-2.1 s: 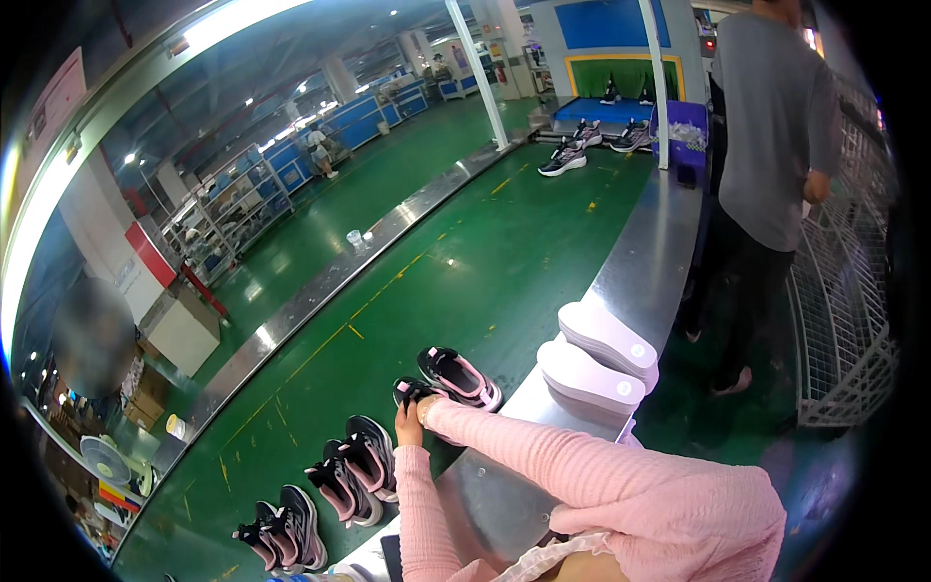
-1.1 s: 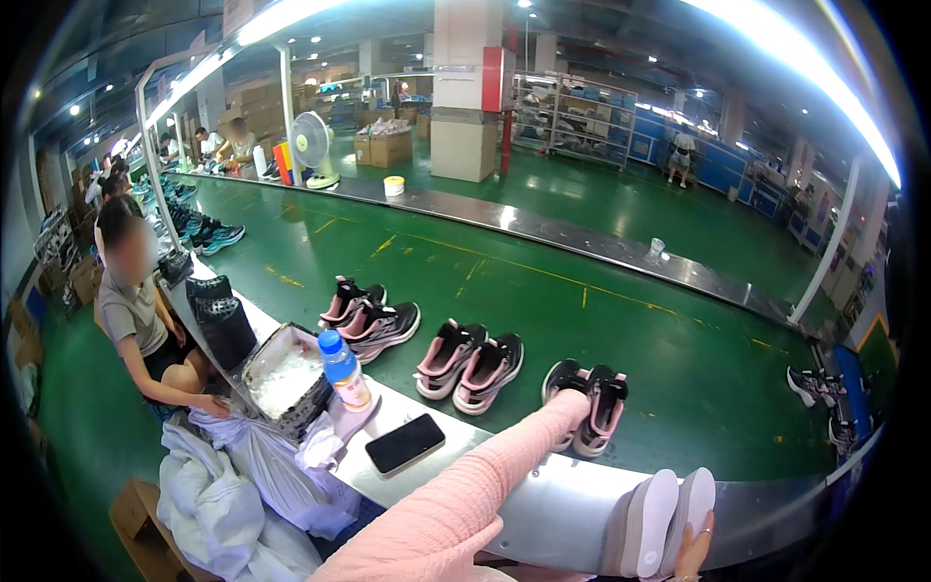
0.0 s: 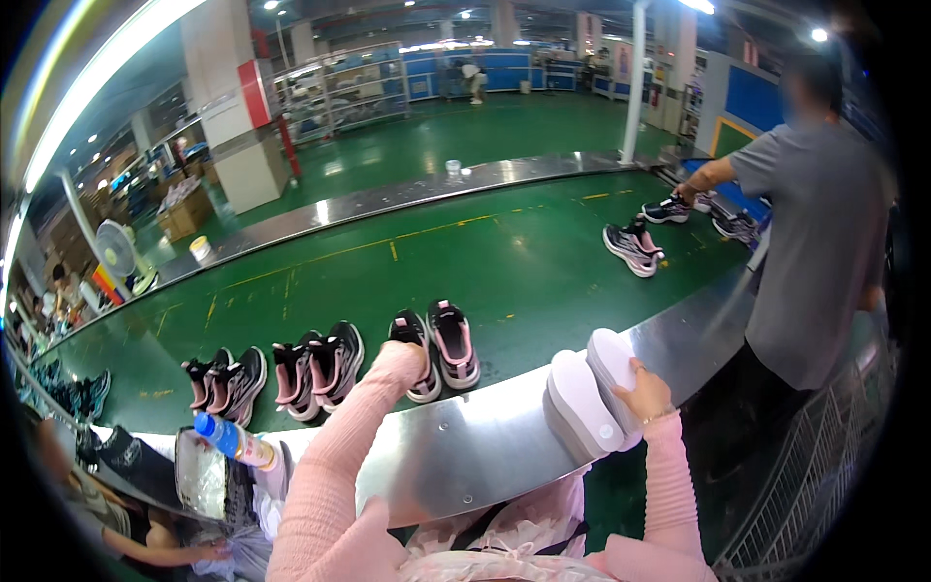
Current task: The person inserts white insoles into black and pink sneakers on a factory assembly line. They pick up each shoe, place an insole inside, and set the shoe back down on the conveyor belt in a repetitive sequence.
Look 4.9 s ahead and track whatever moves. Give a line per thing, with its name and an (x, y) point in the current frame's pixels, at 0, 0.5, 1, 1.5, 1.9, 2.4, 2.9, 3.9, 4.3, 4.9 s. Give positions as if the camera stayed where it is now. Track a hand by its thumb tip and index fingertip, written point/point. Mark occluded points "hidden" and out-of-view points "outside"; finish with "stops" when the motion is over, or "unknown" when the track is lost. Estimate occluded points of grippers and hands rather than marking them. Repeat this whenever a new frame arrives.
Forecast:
black and pink sneaker: (415, 354) (418, 356) (417, 357) (410, 344) (410, 344) (410, 344) (410, 344) (407, 342) (386, 351) (388, 358)
black and pink sneaker: (452, 345) (452, 345) (452, 345) (452, 345) (446, 344) (443, 345) (430, 349) (441, 354) (429, 358) (423, 359)
white insole: (615, 371) (623, 372) (632, 319) (480, 337) hidden hidden hidden hidden hidden hidden
left hand: (421, 344)/(419, 344) (425, 336)/(409, 312) (417, 331)/(407, 319) (210, 468)/(208, 474) (197, 480)/(182, 473) (434, 333)/(429, 305) (413, 347)/(420, 313) (426, 362)/(422, 349) (416, 359)/(408, 348) (403, 338)/(400, 338)
right hand: (620, 388)/(639, 359) (625, 394)/(648, 359) (635, 357)/(648, 336) (474, 327)/(470, 338) (446, 342)/(457, 342) (428, 334)/(435, 332) (408, 348)/(406, 333) (532, 446)/(525, 439) (532, 449)/(525, 443) (664, 296)/(657, 299)

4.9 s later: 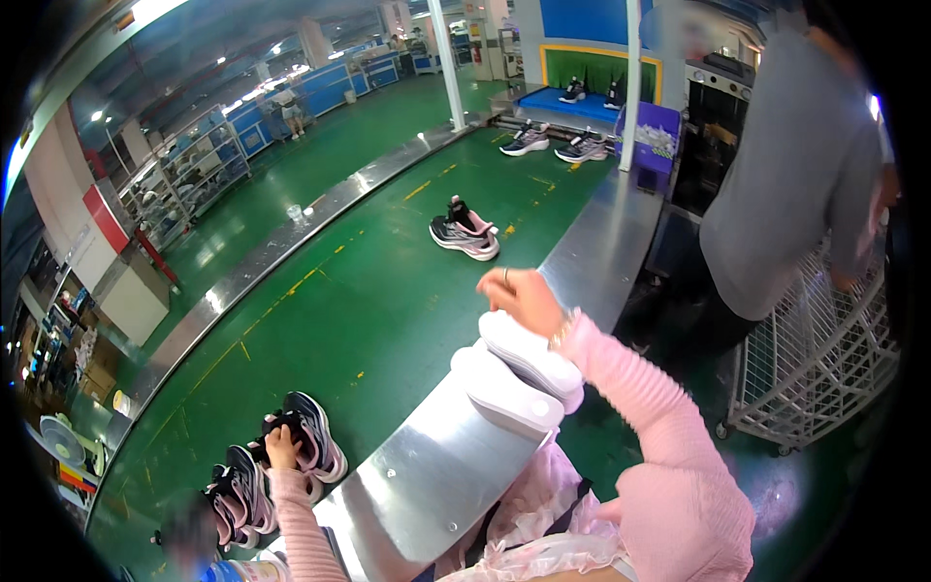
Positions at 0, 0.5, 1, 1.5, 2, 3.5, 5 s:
black and pink sneaker: (284, 453) (273, 466) (276, 463) (273, 475) stops
black and pink sneaker: (316, 436) (309, 442) (311, 439) (300, 451) stops
black and pink sneaker: (464, 231) (455, 242) (375, 361) (375, 364) (375, 364) (362, 374) (361, 405)
white insole: (506, 388) (506, 388) (506, 388) (507, 377) (403, 341) hidden hidden
left hand: (291, 425)/(291, 425) (283, 442)/(292, 444) (288, 431)/(291, 437) (226, 555)/(225, 549) outside (359, 388)/(359, 382) (364, 420)/(361, 419)
right hand: (491, 288)/(487, 291) (467, 254)/(472, 239) (413, 377)/(404, 367) (529, 399)/(523, 360) (438, 344)/(433, 339) (361, 387)/(363, 381) (503, 239)/(505, 236)

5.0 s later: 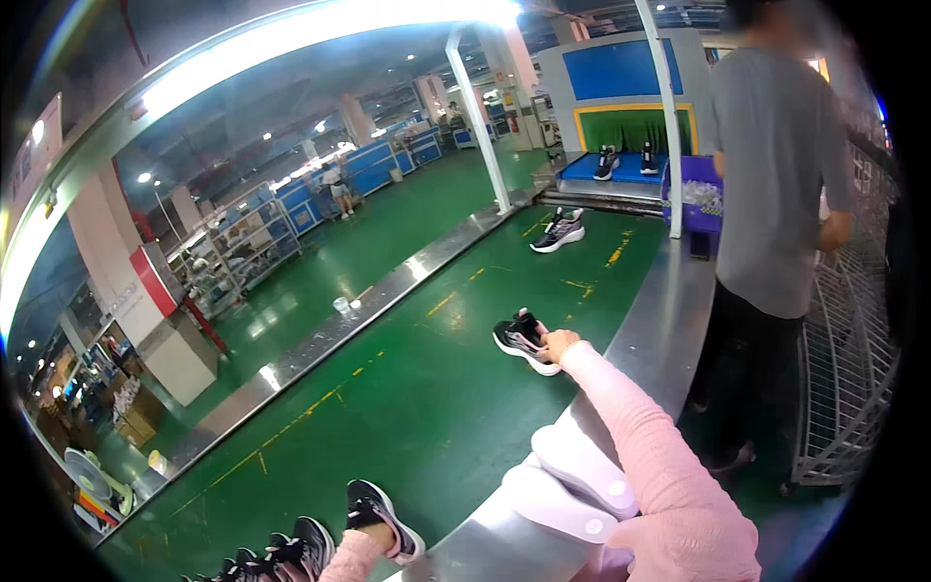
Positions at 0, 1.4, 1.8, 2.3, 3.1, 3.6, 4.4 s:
black and pink sneaker: (381, 519) (363, 521) (363, 522) (364, 517) (340, 529) stops
black and pink sneaker: (527, 342) (409, 517) (409, 517) (404, 491) (402, 492) (412, 491) (408, 498)
white insole: (582, 466) (582, 466) (582, 466) (582, 466) (592, 429) (459, 497) (411, 488)
left hand: (383, 533)/(383, 530) (346, 505)/(354, 507) (338, 500)/(350, 503) (358, 506)/(362, 509) unknown
right hand: (542, 354)/(545, 348) (596, 457)/(599, 417) (495, 516)/(487, 480) (432, 517)/(425, 498) (604, 446)/(604, 400) (459, 495)/(469, 496) (405, 500)/(412, 499)

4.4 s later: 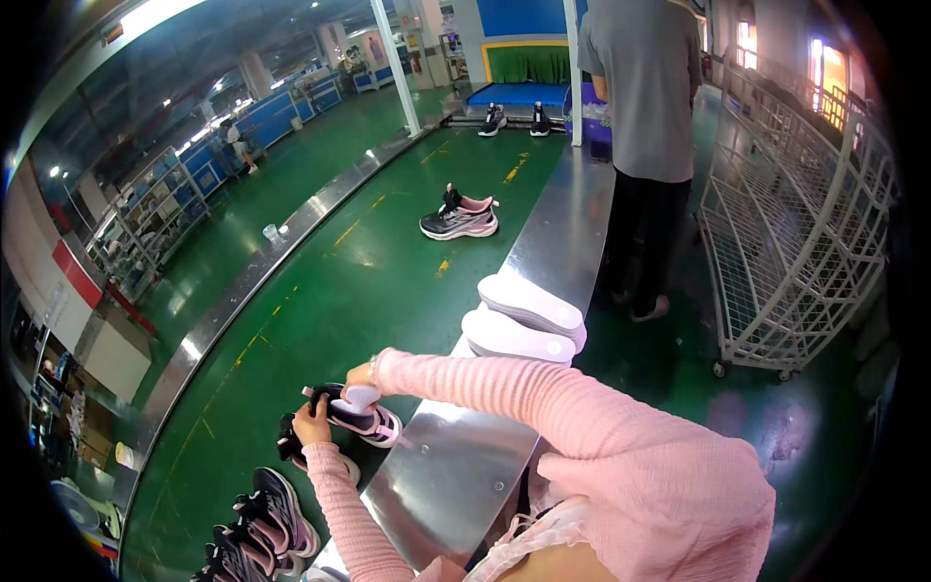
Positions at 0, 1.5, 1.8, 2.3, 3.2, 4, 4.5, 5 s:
black and pink sneaker: (297, 442) (297, 442) (297, 442) (308, 456) (290, 468) (291, 465) stops
black and pink sneaker: (356, 416) (349, 423) (345, 427) (337, 442) (324, 438) stops
black and pink sneaker: (460, 217) (460, 217) (460, 217) (460, 217) (456, 227) (394, 329) stops
white insole: (516, 336) (516, 336) (516, 336) (516, 336) (516, 336) (516, 336) (520, 324) (422, 310)
left hand: (321, 397)/(317, 411) (356, 431)/(347, 427) (347, 440)/(341, 442) (326, 461)/(324, 463) (301, 439)/(315, 443) (305, 452)/(304, 461) outside (377, 347)/(354, 341)
right hand: (355, 412)/(361, 410) (503, 418)/(495, 417) (511, 431)/(506, 428) (513, 426)/(506, 423) (492, 237)/(483, 217) (474, 313)/(458, 297) (540, 339)/(523, 304) (450, 304)/(449, 302)

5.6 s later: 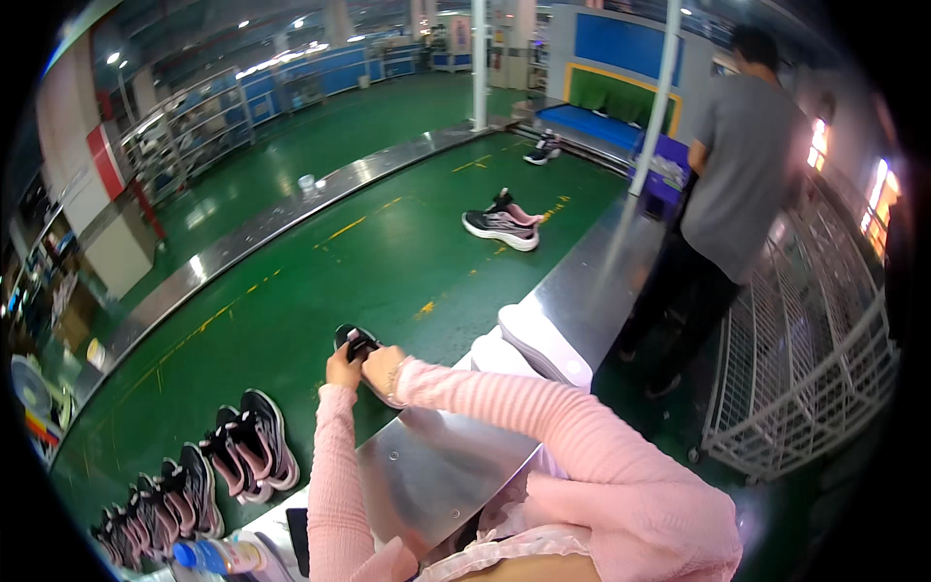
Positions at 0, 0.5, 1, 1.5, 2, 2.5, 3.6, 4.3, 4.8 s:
black and pink sneaker: (364, 356) (378, 344) (354, 360) (354, 368) (349, 370) (358, 378) (343, 364) stops
black and pink sneaker: (502, 223) (502, 223) (502, 223) (497, 223) (437, 273) (392, 343) (401, 344) (376, 336) (382, 331)
white insole: (544, 343) (544, 343) (544, 343) (544, 343) (544, 343) (564, 345) (462, 345) hidden hidden
left hand: (360, 354)/(355, 344) (372, 354)/(376, 338) (330, 352)/(321, 337) (355, 379)/(351, 377) (339, 352)/(346, 358) (364, 381)/(358, 376) (384, 338)/(369, 326) (369, 349)/(366, 335) (378, 341)/(375, 332)
right hand: (371, 374)/(379, 374) (370, 354)/(367, 342) (357, 389)/(354, 381) (508, 240)/(504, 230) (451, 293)/(441, 277) (523, 330)/(515, 305) (462, 342)/(459, 346) (374, 362)/(379, 353) (380, 359)/(376, 350)

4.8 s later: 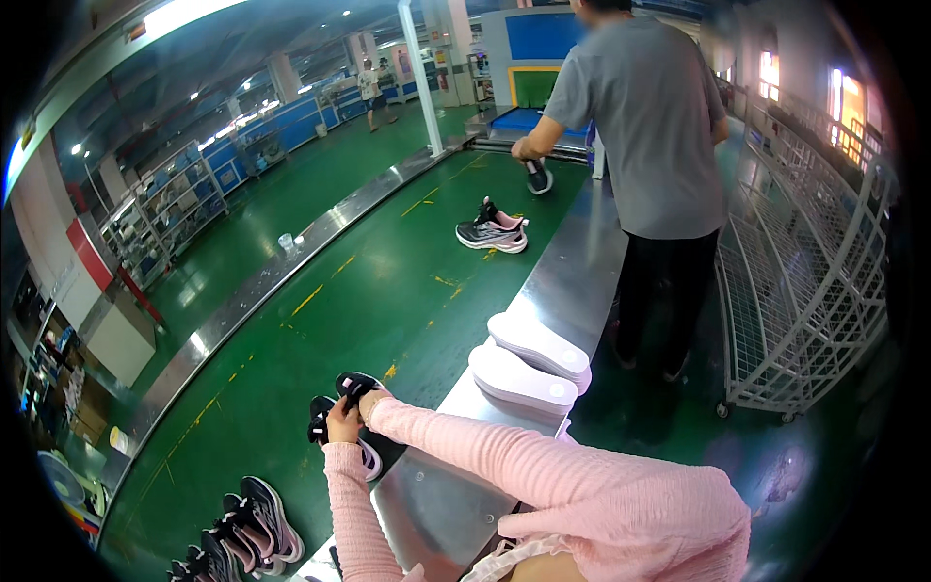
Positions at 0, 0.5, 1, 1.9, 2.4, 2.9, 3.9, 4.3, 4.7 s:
black and pink sneaker: (327, 426) (320, 443) (322, 446) (320, 454) stops
black and pink sneaker: (359, 393) (367, 419) (363, 419) (354, 428) (355, 424) (346, 420) stops
black and pink sneaker: (492, 230) (492, 230) (492, 230) (470, 245) (413, 331) (392, 383) (395, 383) (377, 377) (390, 371)
white insole: (522, 377) (522, 377) (522, 377) (522, 377) (522, 377) (515, 363) (400, 366) hidden hidden
left hand: (355, 405)/(352, 396) (375, 433)/(362, 423) (366, 445)/(362, 441) (325, 422)/(337, 428) (340, 422)/(341, 427) outside (377, 361)/(368, 366) (375, 388)/(366, 375) (374, 392)/(368, 374)
right hand: (363, 420)/(359, 412) (485, 451)/(476, 452) (484, 452)/(480, 456) (493, 249)/(493, 231) (428, 345)/(427, 339) (520, 364)/(509, 337) (425, 370)/(427, 369) (388, 396)/(393, 393) (379, 399)/(373, 386)

